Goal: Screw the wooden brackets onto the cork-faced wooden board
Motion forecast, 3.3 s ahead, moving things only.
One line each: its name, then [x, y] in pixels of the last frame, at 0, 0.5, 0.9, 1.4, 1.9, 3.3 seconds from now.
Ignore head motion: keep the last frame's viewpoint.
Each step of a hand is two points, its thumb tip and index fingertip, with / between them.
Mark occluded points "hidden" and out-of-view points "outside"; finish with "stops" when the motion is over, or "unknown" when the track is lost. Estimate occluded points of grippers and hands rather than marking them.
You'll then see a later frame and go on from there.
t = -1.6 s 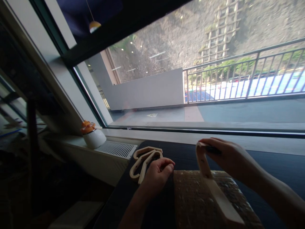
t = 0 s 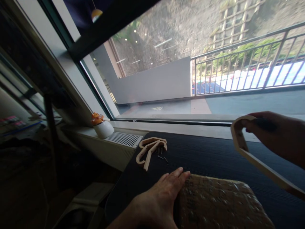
curved wooden bracket: [253, 160] [249, 161] [214, 191] [203, 198] [200, 190] hidden
cork-faced wooden board: [222, 207] [221, 200] [216, 198] [216, 198] [216, 198] [218, 188]
black-handled screwdriver: [266, 125] [257, 128] [205, 159] [193, 171] [198, 171] hidden
left hand: outside/[187, 173] outside/[182, 169] [183, 165]/[186, 161] [188, 172]/[190, 165] [187, 170]/[189, 165] [209, 190]/[203, 158]
right hand: [245, 125]/[243, 122] [235, 130]/[230, 128] [202, 161]/[193, 160] [199, 169]/[185, 166] [194, 173]/[187, 175] unknown

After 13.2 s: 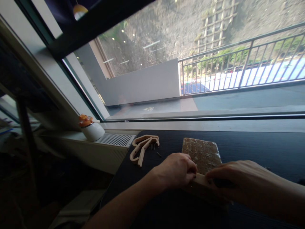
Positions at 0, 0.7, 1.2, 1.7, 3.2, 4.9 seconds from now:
curved wooden bracket: [203, 181] [213, 185] [205, 173] [196, 164] [196, 163] [192, 166]
cork-faced wooden board: [205, 167] [205, 167] [192, 160] hidden [187, 156] [187, 156]
black-handled screwdriver: hidden [245, 181] [210, 150] hidden [209, 149] hidden
left hand: [195, 175]/[198, 178] [193, 176]/[198, 180] [188, 169]/[192, 173] [185, 162]/[187, 164] [182, 162]/[185, 163] [184, 165]/[185, 166]

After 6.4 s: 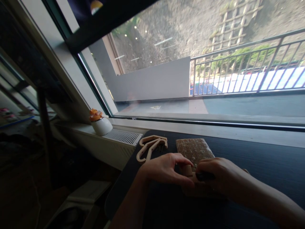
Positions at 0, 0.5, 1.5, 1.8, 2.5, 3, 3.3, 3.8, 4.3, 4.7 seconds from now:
curved wooden bracket: [201, 182] [201, 181] [200, 183] [208, 179] [204, 175] [201, 181] [201, 183] [204, 177] [201, 183] [201, 187]
black-handled screwdriver: [206, 176] [205, 175] [206, 177] [215, 162] [213, 170] [206, 175] [204, 177] [212, 167] [209, 178] [203, 182]
left hand: [194, 187]/[197, 169] [191, 185]/[191, 181] [193, 187]/[192, 179] [195, 183]/[193, 180] [197, 175]/[186, 175] [194, 189]/[187, 182] [193, 192]/[187, 184] [192, 189]/[187, 182] unknown
right hand: [203, 180]/[205, 183] [204, 179]/[204, 181] [203, 180]/[203, 183] [206, 165]/[200, 167] [212, 172]/[201, 170] [203, 179]/[201, 181] [201, 180]/[201, 184] [209, 171]/[205, 174] [208, 180]/[207, 185] [206, 182]/[204, 189]

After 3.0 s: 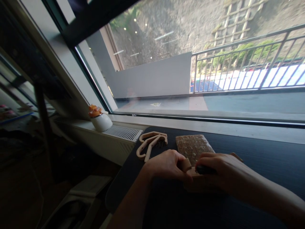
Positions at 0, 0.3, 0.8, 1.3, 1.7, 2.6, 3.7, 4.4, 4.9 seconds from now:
curved wooden bracket: [201, 176] [200, 178] [204, 172] [201, 178] [200, 182] [199, 185] [206, 183] [206, 179] [208, 180]
black-handled screwdriver: [206, 170] [204, 172] [212, 163] [209, 173] [203, 177] [198, 179] [202, 175] [210, 169] [211, 171]
right hand: [203, 174]/[201, 176] [201, 175]/[201, 179] [209, 167]/[205, 169] [207, 175]/[207, 180] [205, 177]/[204, 184] [198, 179]/[199, 185] [203, 178]/[195, 181] [210, 173]/[199, 174] [211, 173]/[202, 174]

